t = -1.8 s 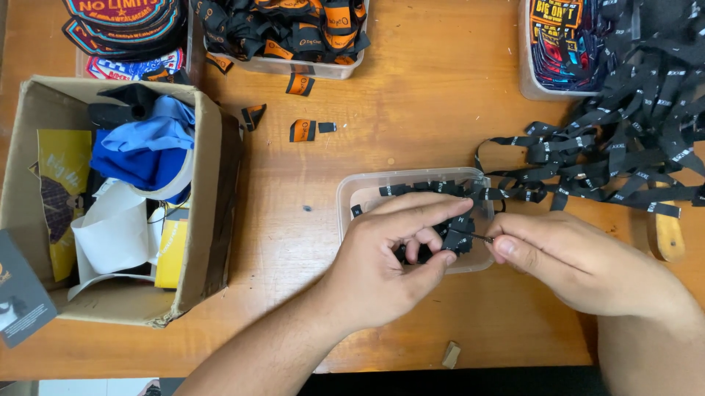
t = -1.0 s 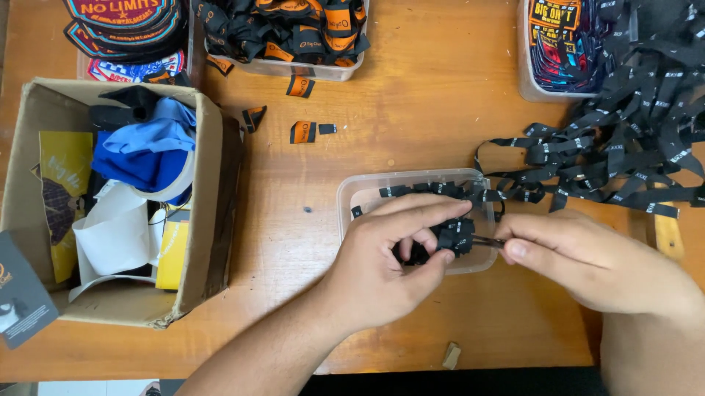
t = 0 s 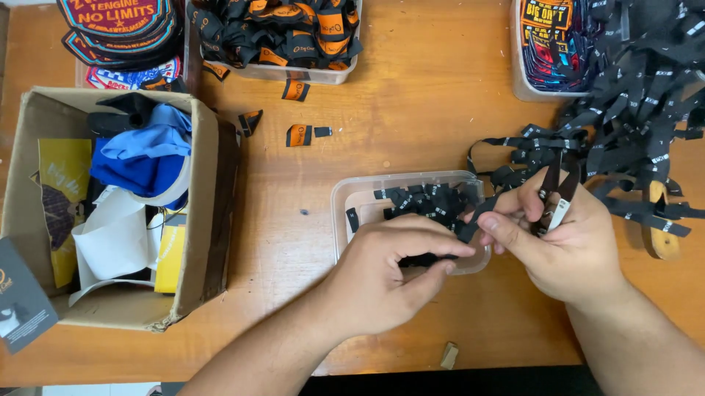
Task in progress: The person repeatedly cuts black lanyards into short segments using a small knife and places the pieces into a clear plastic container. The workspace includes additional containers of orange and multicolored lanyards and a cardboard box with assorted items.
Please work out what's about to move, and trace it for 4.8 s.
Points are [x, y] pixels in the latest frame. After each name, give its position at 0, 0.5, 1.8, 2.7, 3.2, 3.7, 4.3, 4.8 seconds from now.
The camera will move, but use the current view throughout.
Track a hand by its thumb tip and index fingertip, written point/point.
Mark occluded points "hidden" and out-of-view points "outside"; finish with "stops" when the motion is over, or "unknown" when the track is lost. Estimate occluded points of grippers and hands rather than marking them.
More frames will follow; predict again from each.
black and white thread snips: [557, 196] [488, 234] [473, 250] [490, 239] [485, 241] [487, 242] [484, 244] [479, 252]
long black printed ribbon: [476, 221] [455, 207] [453, 223] [452, 225] [452, 227] [450, 225] [450, 226] [451, 240]
left hand: [446, 260]/[474, 250] [429, 235]/[449, 211] [438, 249]/[462, 228] [431, 241]/[462, 214] [433, 252]/[462, 214] [433, 245]/[460, 211] [436, 256]/[457, 211] [445, 263]/[464, 230]
right hand: [488, 218]/[530, 220] [500, 237]/[483, 256] [482, 256]/[478, 273] [501, 238]/[509, 272] [495, 241]/[497, 269] [498, 248]/[493, 266] [495, 245]/[491, 272] [491, 248]/[490, 279]

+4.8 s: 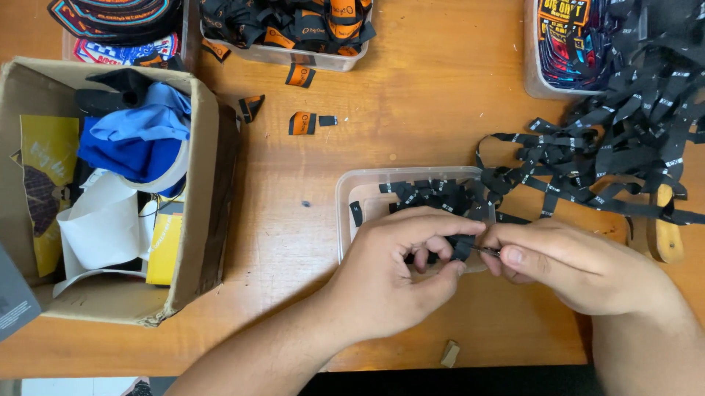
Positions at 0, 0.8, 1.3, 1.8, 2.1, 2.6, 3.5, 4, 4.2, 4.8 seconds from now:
black and white thread snips: [490, 252] [498, 242] [494, 251] [492, 250] [490, 250] [490, 249] [490, 248] [488, 248] [489, 248] [527, 232]
long black printed ribbon: [466, 240] [463, 228] [467, 235] [467, 235] [468, 235] [466, 235] [467, 231] [466, 232] [467, 232] [468, 202]
left hand: [458, 262]/[481, 230] [456, 249]/[475, 212] [455, 254]/[481, 217] [458, 254]/[481, 217] [457, 255]/[481, 219] [458, 255]/[481, 219] [453, 249]/[481, 214] [453, 252]/[481, 215] [453, 250]/[481, 213] [443, 224]/[456, 202]
right hand: [504, 249]/[500, 280] [513, 244]/[508, 275] [508, 253]/[503, 278] [506, 254]/[499, 275] [505, 254]/[502, 274] [504, 253]/[507, 275] [504, 250]/[511, 275] [502, 251]/[506, 274] [502, 250]/[506, 273] [535, 221]/[524, 264]

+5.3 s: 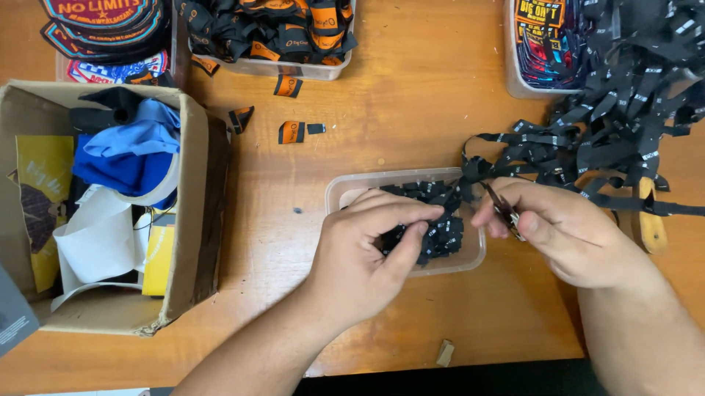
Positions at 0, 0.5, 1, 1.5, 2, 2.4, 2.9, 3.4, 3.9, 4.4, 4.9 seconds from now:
black and white thread snips: [504, 212] [516, 187] [518, 199] [491, 219] [561, 171] [522, 212] [562, 196] [562, 193] [572, 185] [615, 165] [633, 144]
long black printed ribbon: [455, 199] [461, 203] [469, 223] [455, 207] [432, 211] [458, 242] [453, 207] [451, 211] [477, 197] [490, 195] [497, 202]
left hand: [423, 221]/[442, 214] [433, 242]/[458, 229] [447, 252]/[459, 245] [459, 259]/[449, 242] [414, 217]/[421, 210] [436, 253]/[433, 260] [429, 219]/[419, 214] [403, 230]/[427, 217] [430, 221]/[441, 219] [438, 233]/[452, 203] [447, 257]/[458, 242]
right hand: [524, 220]/[478, 224] [534, 194]/[484, 186] [535, 206]/[488, 196] [503, 230]/[458, 217] [579, 171]/[526, 175] [460, 234]/[497, 221] [501, 213]/[532, 211] [503, 203]/[532, 202] [507, 181]/[540, 193] [545, 164]/[570, 175] [541, 150]/[591, 155]

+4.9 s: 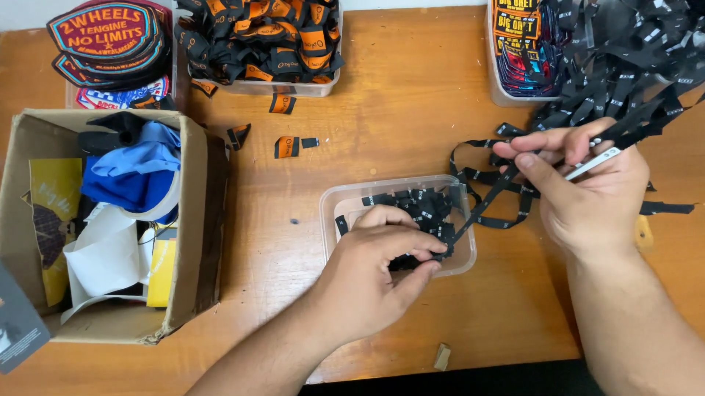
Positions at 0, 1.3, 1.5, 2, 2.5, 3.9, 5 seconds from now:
black and white thread snips: [606, 148] [564, 163] [488, 233] [465, 246] [457, 247] [480, 235] [469, 243]
long black printed ribbon: [480, 208] [430, 219] [428, 222] [430, 224] [431, 226] [432, 221] [434, 231]
left hand: [434, 262]/[444, 248] [418, 251]/[434, 208] [417, 252]/[435, 208] [420, 259]/[435, 209] [418, 260]/[439, 213] [421, 247]/[436, 211] [421, 261]/[444, 218]
right hand: [521, 157]/[567, 159] [565, 161]/[544, 188] [509, 237]/[476, 238] [479, 251]/[455, 259] [472, 254]/[455, 264] [498, 239]/[489, 255] [483, 248]/[474, 264]

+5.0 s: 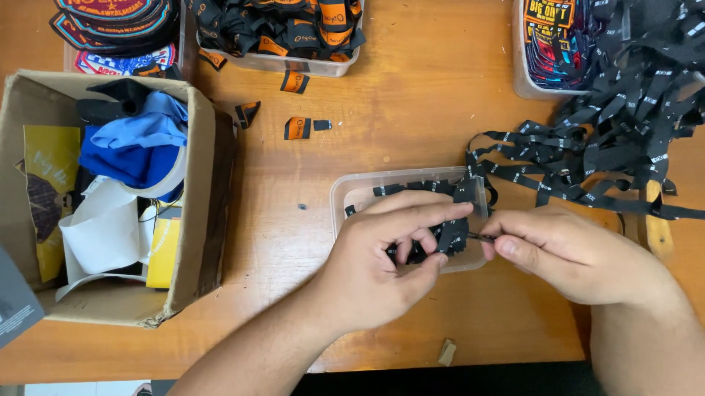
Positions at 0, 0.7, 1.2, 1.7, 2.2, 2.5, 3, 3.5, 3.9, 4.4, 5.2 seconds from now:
black and white thread snips: [485, 239] [479, 243] [477, 241] [490, 242] [489, 234] [485, 234] [483, 236] [480, 238] [477, 238] [476, 237] [508, 220]
long black printed ribbon: [455, 224] [456, 226] [457, 225] [459, 213] [453, 221] [452, 220] [452, 221] [455, 223] [454, 223] [455, 223] [462, 205]
left hand: [438, 254]/[468, 211] [439, 258]/[471, 212] [439, 258]/[471, 212] [445, 232]/[460, 227] [438, 239]/[466, 203] [439, 240]/[465, 201] [444, 251]/[462, 202] [443, 256]/[464, 206] [442, 255]/[466, 207] [441, 257]/[465, 206] [444, 230]/[457, 216]
right hand: [501, 245]/[488, 260] [496, 249]/[484, 265] [493, 247]/[492, 264] [507, 245]/[501, 263] [506, 238]/[495, 260] [500, 239]/[493, 261] [498, 238]/[494, 265] [493, 241]/[490, 264] [492, 243]/[493, 265] [491, 243]/[499, 265] [527, 224]/[508, 245]

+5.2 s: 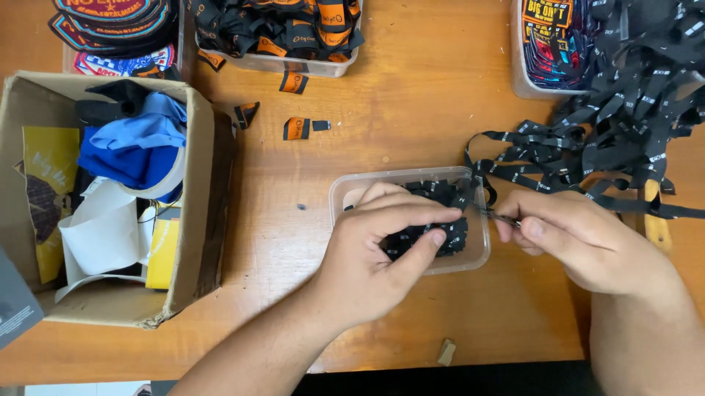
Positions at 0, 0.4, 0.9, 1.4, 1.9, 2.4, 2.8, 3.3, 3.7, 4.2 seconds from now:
black and white thread snips: [507, 220] [489, 236] [489, 234] [479, 238] [476, 237] [475, 236] [488, 238] [491, 234] [488, 235] [481, 236]
long black printed ribbon: [462, 205] [451, 220] [448, 221] [448, 222] [449, 223] [448, 224] [461, 210] [452, 224] stops
left hand: [443, 230]/[456, 215] [436, 236]/[459, 210] [437, 242]/[464, 204] [435, 246]/[463, 204] [437, 248]/[465, 205] [437, 248]/[465, 205] [443, 229]/[458, 224] [440, 241]/[463, 211] [436, 242]/[461, 202] [436, 242]/[464, 204]
right hand: [526, 223]/[507, 244] [505, 245]/[479, 253] [507, 244]/[479, 251] [494, 248]/[477, 258] [492, 248]/[477, 257] [488, 246]/[485, 260] [507, 244]/[493, 260] [507, 240]/[490, 259] [502, 240]/[489, 261] [496, 244]/[484, 260]

